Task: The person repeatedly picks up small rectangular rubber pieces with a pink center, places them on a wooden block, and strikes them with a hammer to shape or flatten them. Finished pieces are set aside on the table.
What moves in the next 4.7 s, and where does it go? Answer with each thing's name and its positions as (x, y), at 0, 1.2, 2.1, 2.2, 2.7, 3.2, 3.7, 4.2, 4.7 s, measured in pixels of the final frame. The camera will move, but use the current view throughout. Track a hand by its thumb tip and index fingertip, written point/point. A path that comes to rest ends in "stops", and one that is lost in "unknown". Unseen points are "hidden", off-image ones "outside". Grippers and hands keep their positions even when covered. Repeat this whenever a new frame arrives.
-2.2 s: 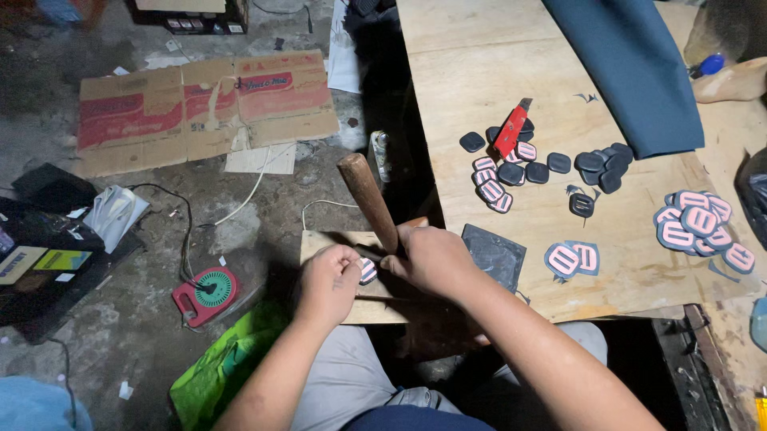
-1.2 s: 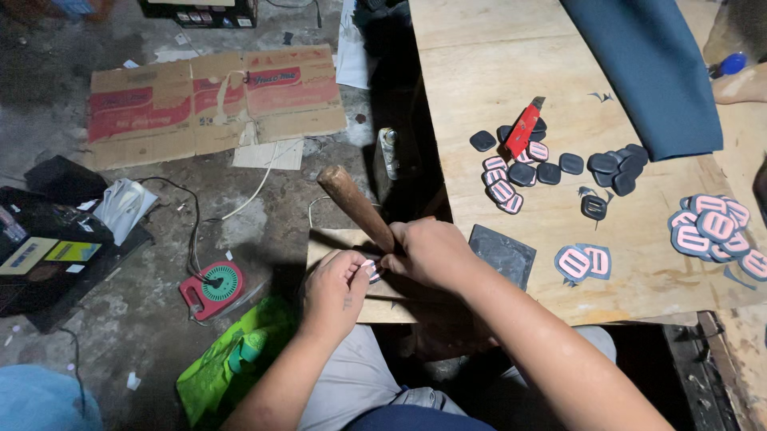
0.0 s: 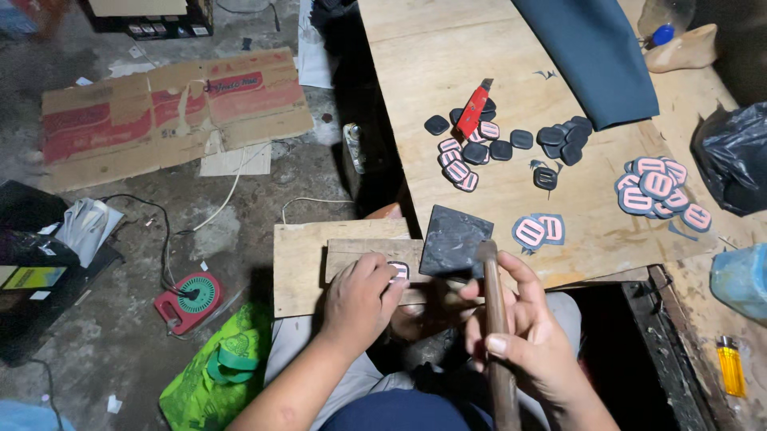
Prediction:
hammer with wooden handle: (496, 317) (438, 299) (444, 296) (437, 292) (438, 289) (435, 299) (451, 294) (444, 297) (439, 308)
left hand: (401, 283)/(395, 274) (395, 288)/(387, 269) (400, 287)/(389, 253) (402, 285)/(388, 253) (397, 291)/(395, 246) (402, 284)/(392, 246) (399, 299)/(399, 261) (398, 286)/(394, 255) (395, 286)/(394, 255)
right hand: (479, 319)/(482, 274) (434, 306)/(431, 275) (444, 300)/(440, 268) (437, 306)/(433, 282) (437, 303)/(434, 276) (435, 309)/(431, 287) (453, 308)/(451, 275) (449, 313)/(444, 283) (435, 321)/(433, 297)

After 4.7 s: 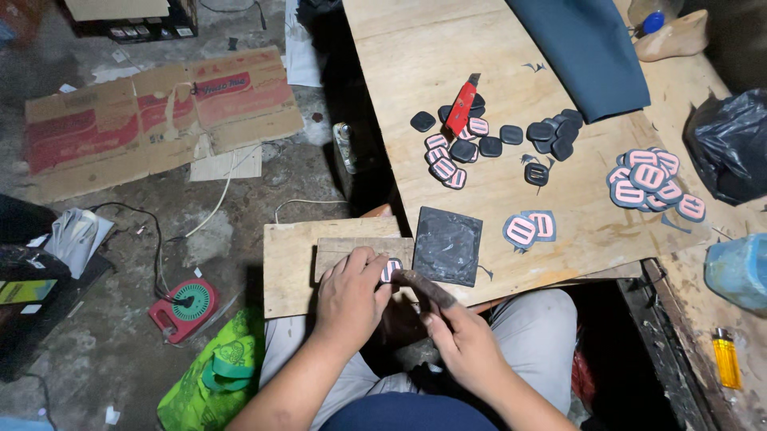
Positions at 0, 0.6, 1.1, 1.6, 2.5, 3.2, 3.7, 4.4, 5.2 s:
hammer with wooden handle: (434, 309) (474, 261) (477, 268) (477, 268) (478, 262) (424, 205) (318, 188) (326, 189) (321, 199)
dark rubber piece with pink center: (391, 271) (383, 261) (516, 183) (532, 156) stops
dark rubber piece with pink center: (519, 231) (519, 231) (519, 231) (518, 230) (379, 267) (329, 253) stops
left hand: (388, 289)/(386, 258) (377, 268)/(383, 250) (373, 250)/(367, 249) (365, 249)/(361, 248) (375, 264)/(378, 251) (330, 247)/(330, 238) (329, 245)/(326, 238) (329, 244)/(324, 243) (327, 250)/(327, 248)
right hand: (431, 322)/(428, 298) (462, 268)/(472, 241) (520, 178)/(514, 175) (511, 238)/(528, 216) (470, 309)/(479, 264) (420, 235)/(430, 211) (339, 234)/(355, 211) (342, 234)/(359, 215) (346, 240)/(360, 221)

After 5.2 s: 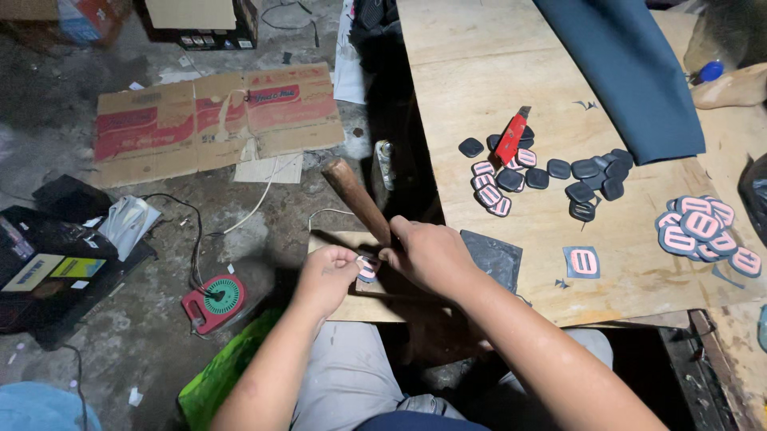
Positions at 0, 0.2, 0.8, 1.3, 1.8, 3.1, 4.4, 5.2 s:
hammer with wooden handle: (366, 212) (368, 214) (375, 212) (380, 206) (369, 206) (375, 212) stops

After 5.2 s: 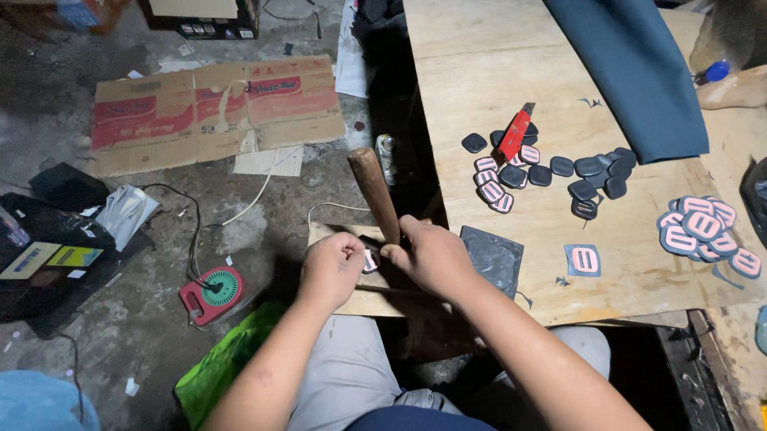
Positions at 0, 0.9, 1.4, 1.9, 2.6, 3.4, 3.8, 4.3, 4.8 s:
hammer with wooden handle: (380, 205) (387, 217) (390, 212) (382, 220) (380, 208) (360, 218) (465, 240) (486, 344) (480, 316)
dark rubber piece with pink center: (368, 261) (369, 262) (367, 265) (367, 267) (370, 266) (369, 267) (372, 266) (408, 279) (424, 288)
left hand: (360, 254)/(358, 254) (361, 258)/(360, 262) (362, 254)/(363, 253) (361, 258)/(359, 255) (360, 258)/(358, 260) (363, 268)/(359, 262) (364, 269)/(362, 259) (409, 301)/(408, 283) (420, 307)/(426, 294)
right hand: (387, 251)/(405, 236) (392, 261)/(409, 245) (390, 259)/(408, 241) (392, 263)/(407, 245) (389, 256)/(407, 238) (385, 259)/(398, 241) (441, 262)/(441, 242) (524, 330)/(499, 322) (470, 324)/(471, 291)

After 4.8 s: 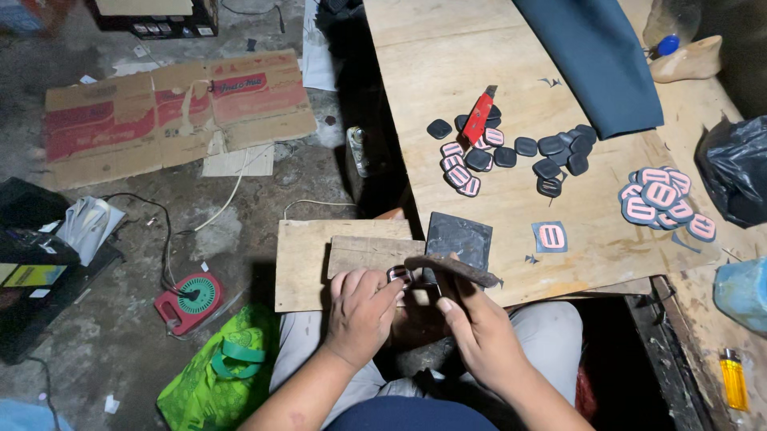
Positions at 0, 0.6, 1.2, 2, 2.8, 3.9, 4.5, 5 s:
hammer with wooden handle: (455, 299) (446, 281) (461, 290) (444, 303) (440, 299) (482, 265) (494, 277) (494, 277)
dark rubber piece with pink center: (399, 277) (397, 277) (395, 273) (393, 270) (394, 270) (391, 261) (534, 185) (549, 164)
left hand: (397, 296)/(402, 283) (402, 296)/(399, 288) (400, 292)/(397, 284) (396, 293)/(393, 284) (398, 288)/(392, 263) (384, 269)/(389, 260) (466, 347)/(485, 335) outside
right hand: (447, 308)/(445, 276) (437, 295)/(435, 269) (447, 295)/(457, 252) (439, 310)/(439, 275) (434, 312)/(430, 289) (473, 276)/(483, 246) (547, 203)/(554, 191) (594, 216)/(613, 213)

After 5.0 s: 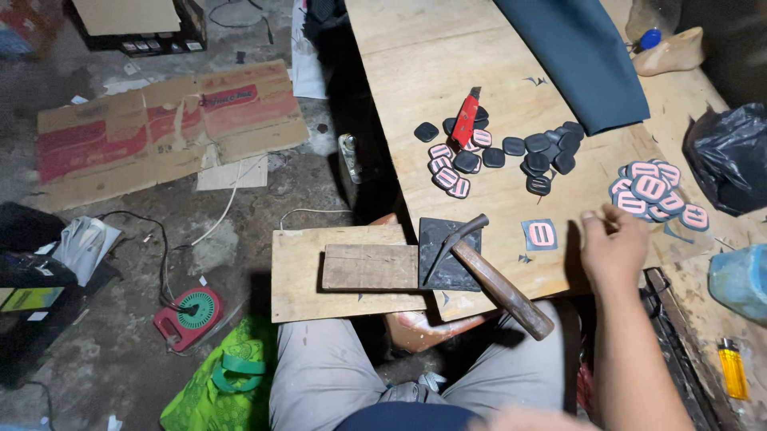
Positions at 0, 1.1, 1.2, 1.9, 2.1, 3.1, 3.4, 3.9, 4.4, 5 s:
hammer with wooden handle: (489, 279) (489, 279) (489, 279) (489, 279) (489, 279) (467, 253) (386, 186) (361, 192) (339, 203) (335, 194)
dark rubber piece with pink center: (648, 187) (637, 200) (635, 201) (455, 284) (421, 304) (336, 259) (331, 255) (331, 263) stops
left hand: outside (366, 267)/(368, 260) (366, 267)/(368, 260) (400, 287)/(404, 272) (407, 296)/(417, 294) (331, 257)/(335, 246) (328, 250)/(333, 244) (333, 255)/(337, 249) (331, 257)/(329, 252) (329, 256)/(326, 253)
right hand: (587, 211)/(606, 207) (622, 195)/(664, 182) (619, 196)/(661, 184) (457, 290)/(472, 283) (427, 316)/(435, 311) (442, 254)/(450, 236) (375, 231)/(405, 223) (363, 241)/(387, 226) (354, 248)/(374, 230) (348, 242)/(369, 227)

